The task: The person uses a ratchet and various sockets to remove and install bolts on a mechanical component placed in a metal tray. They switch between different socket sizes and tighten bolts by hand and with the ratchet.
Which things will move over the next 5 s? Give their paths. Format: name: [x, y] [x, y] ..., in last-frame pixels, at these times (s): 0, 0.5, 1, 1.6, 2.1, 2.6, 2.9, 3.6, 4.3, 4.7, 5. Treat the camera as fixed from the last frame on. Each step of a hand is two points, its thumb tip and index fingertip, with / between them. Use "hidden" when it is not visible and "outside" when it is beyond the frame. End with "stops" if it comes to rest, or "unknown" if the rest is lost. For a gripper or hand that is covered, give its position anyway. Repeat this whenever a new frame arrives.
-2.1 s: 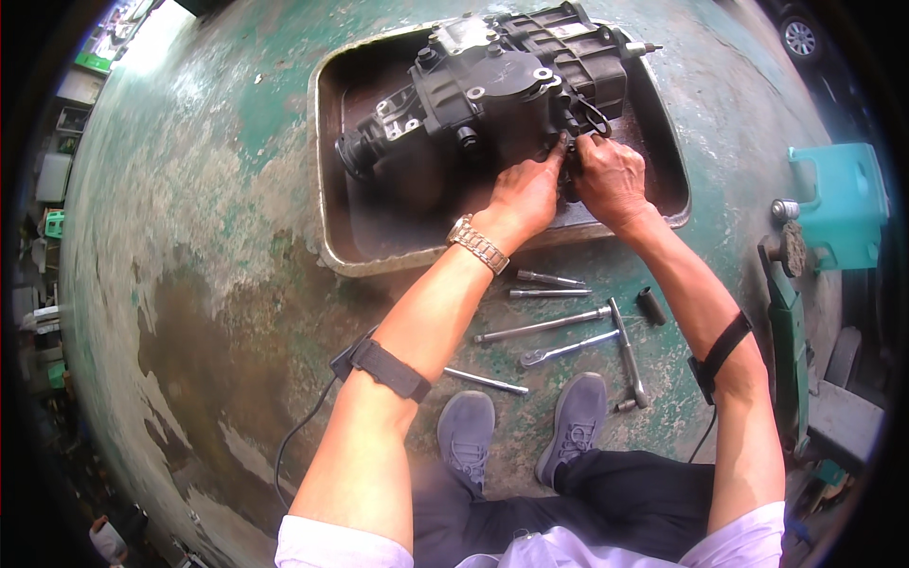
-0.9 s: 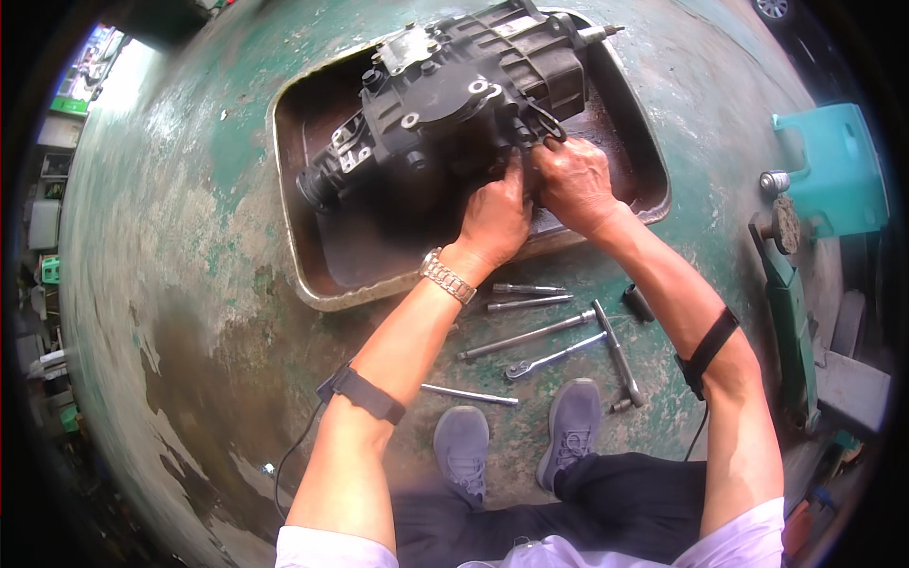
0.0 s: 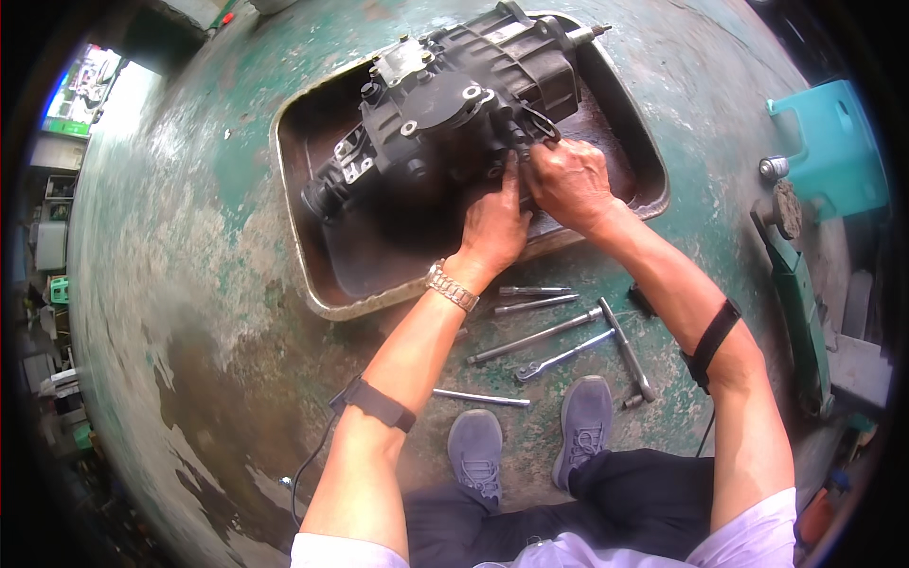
large steel ratchet with socket: [626, 349] [626, 349] [626, 349] [626, 349] [623, 345] [669, 333] [674, 315] [656, 297] [612, 207] [606, 197] [605, 192]
left hand: [525, 213]/[503, 150] [522, 218]/[499, 151] [514, 227]/[510, 220] [492, 214]/[490, 199] [501, 224]/[492, 223] [517, 222]/[511, 220] [596, 311]/[591, 274] [605, 295]/[594, 293] [530, 185]/[533, 201] [530, 178]/[534, 192] [533, 178]/[536, 191]
right hand: [531, 163]/[547, 167] [529, 171]/[539, 167] [666, 280]/[670, 263] [644, 347]/[647, 340] [626, 361]/[633, 350] [658, 341]/[657, 338] [690, 303]/[686, 298] [677, 290]/[665, 284] [675, 198]/[655, 194] [668, 186]/[648, 182] [665, 181]/[647, 179]

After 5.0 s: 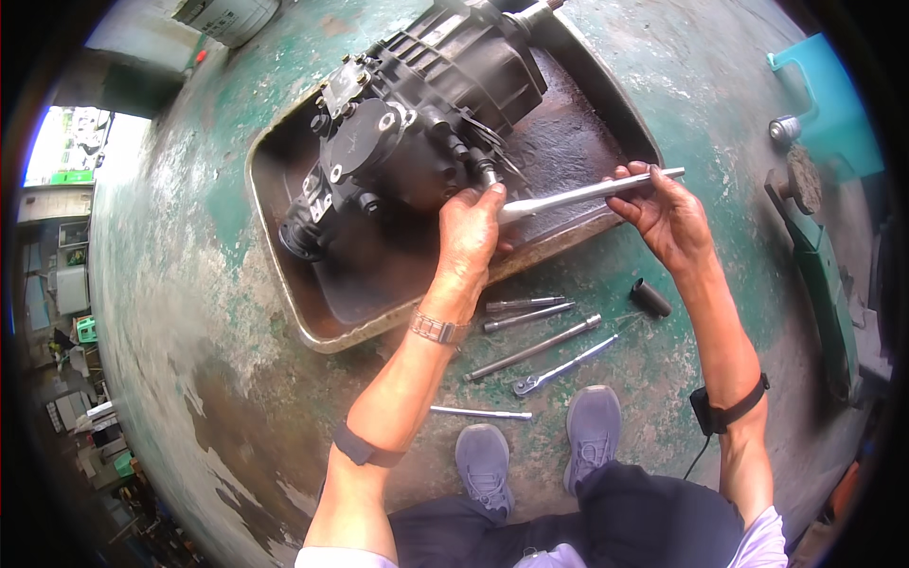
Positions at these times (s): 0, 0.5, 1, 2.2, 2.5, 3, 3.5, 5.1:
large steel ratchet with socket: [582, 193] [585, 170] [585, 133] [555, 145] [586, 160] [579, 163] [565, 129] [574, 172]
left hand: [501, 187]/[510, 198] [501, 179]/[516, 197] [497, 173]/[518, 188] [493, 178]/[509, 179] stops
right hand: [658, 167]/[636, 167] [653, 127]/[629, 130] [628, 69]/[605, 75] [561, 77]/[524, 73] [658, 98]/[626, 91] [637, 107]/[613, 107] [573, 50]/[554, 43] [617, 134]/[610, 134]

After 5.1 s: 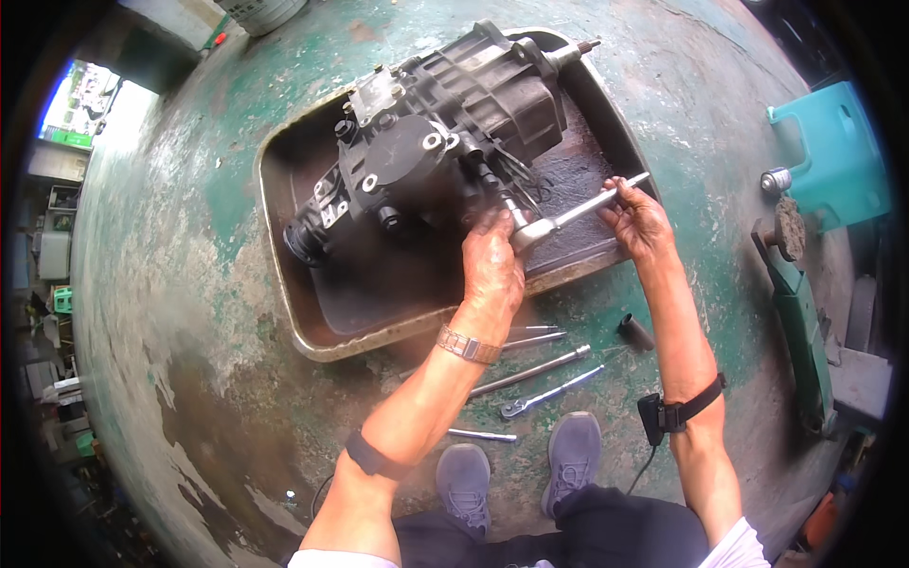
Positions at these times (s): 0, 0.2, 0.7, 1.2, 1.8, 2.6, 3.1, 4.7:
large steel ratchet with socket: [581, 210] [590, 198] [598, 196] [548, 179] [593, 187] [602, 189] [597, 179] [447, 273]
right hand: [622, 177]/[615, 177] [627, 161]/[621, 160] [638, 157]/[633, 155] [539, 172]/[538, 145] [632, 141]/[626, 137] [634, 152]/[626, 144] [632, 137]/[622, 127] [431, 297]/[415, 273]

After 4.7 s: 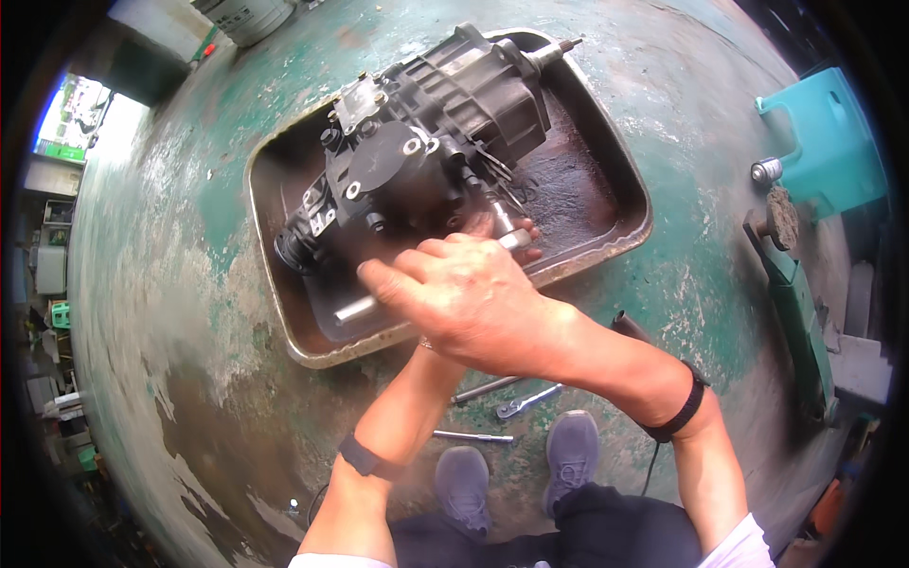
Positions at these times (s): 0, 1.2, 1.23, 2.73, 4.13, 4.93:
large steel ratchet with socket: [433, 277] [415, 210] [416, 200] [594, 200] [569, 161] [616, 341]
left hand: [491, 215]/[513, 212] [477, 211]/[494, 208] [477, 208]/[493, 206] [497, 215]/[509, 218] [482, 211]/[496, 209] [487, 201]/[508, 208]
right hand: [417, 301]/[399, 278] [402, 221]/[387, 197] [409, 206]/[394, 179] [606, 180]/[611, 161] [576, 121]/[569, 107] [603, 329]/[604, 307]

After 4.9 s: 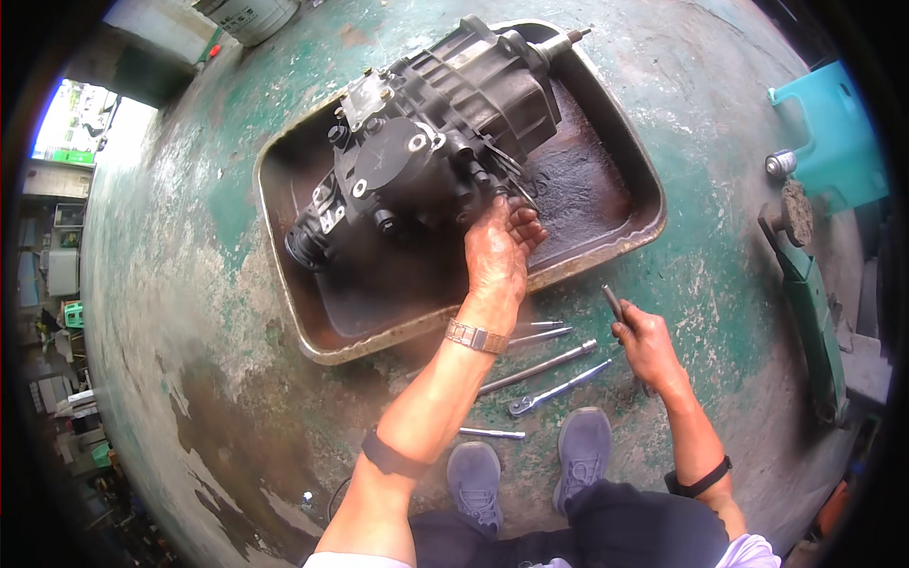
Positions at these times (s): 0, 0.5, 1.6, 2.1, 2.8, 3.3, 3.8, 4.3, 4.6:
large steel ratchet with socket: [629, 338] [619, 355] [608, 367] [608, 367] [608, 367] [608, 367] [608, 367] hidden hidden
dark gearbox bolt: [500, 195] [500, 192] [517, 181] [510, 184] [497, 192] [493, 187] [505, 191] [511, 187] [513, 183]
left hand: [498, 196]/[520, 202] [500, 190]/[515, 201] [460, 253]/[456, 245] [507, 229]/[509, 227] [450, 237]/[453, 240] [468, 252]/[467, 251] [471, 253]/[471, 250] [476, 246]/[474, 246] [477, 244]/[476, 244]
right hand: [616, 325]/[618, 303] [607, 342]/[614, 324] [509, 202]/[530, 194] [514, 200]/[526, 200] [498, 191]/[502, 205] [502, 184]/[487, 201] [509, 183]/[495, 206] [518, 179]/[503, 198] [517, 176]/[505, 195]

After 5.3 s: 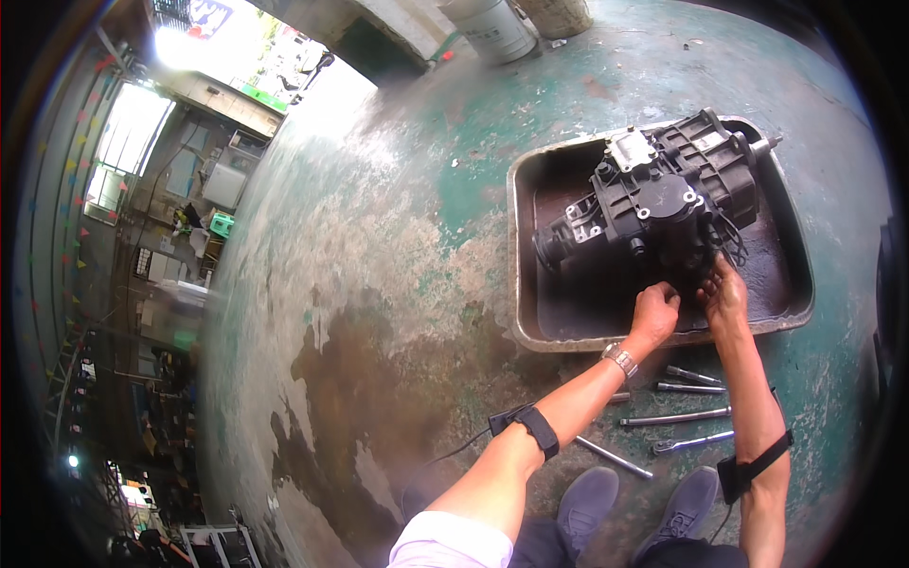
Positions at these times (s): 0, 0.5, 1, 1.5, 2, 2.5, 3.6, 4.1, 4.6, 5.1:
left hand: [675, 294]/[673, 296] [668, 298]/[668, 301] [666, 299]/[666, 302] [664, 301]/[664, 304] [670, 297]/[668, 298] [671, 298]/[669, 298] [657, 299]/[656, 300] stops
right hand: [722, 249]/[710, 261] [714, 253]/[702, 260] [714, 251]/[704, 258] [709, 250]/[700, 259] [715, 251]/[707, 264] [720, 251]/[710, 263] [707, 251]/[690, 273] [708, 250]/[693, 265] [711, 248]/[696, 263] [711, 250]/[699, 260]

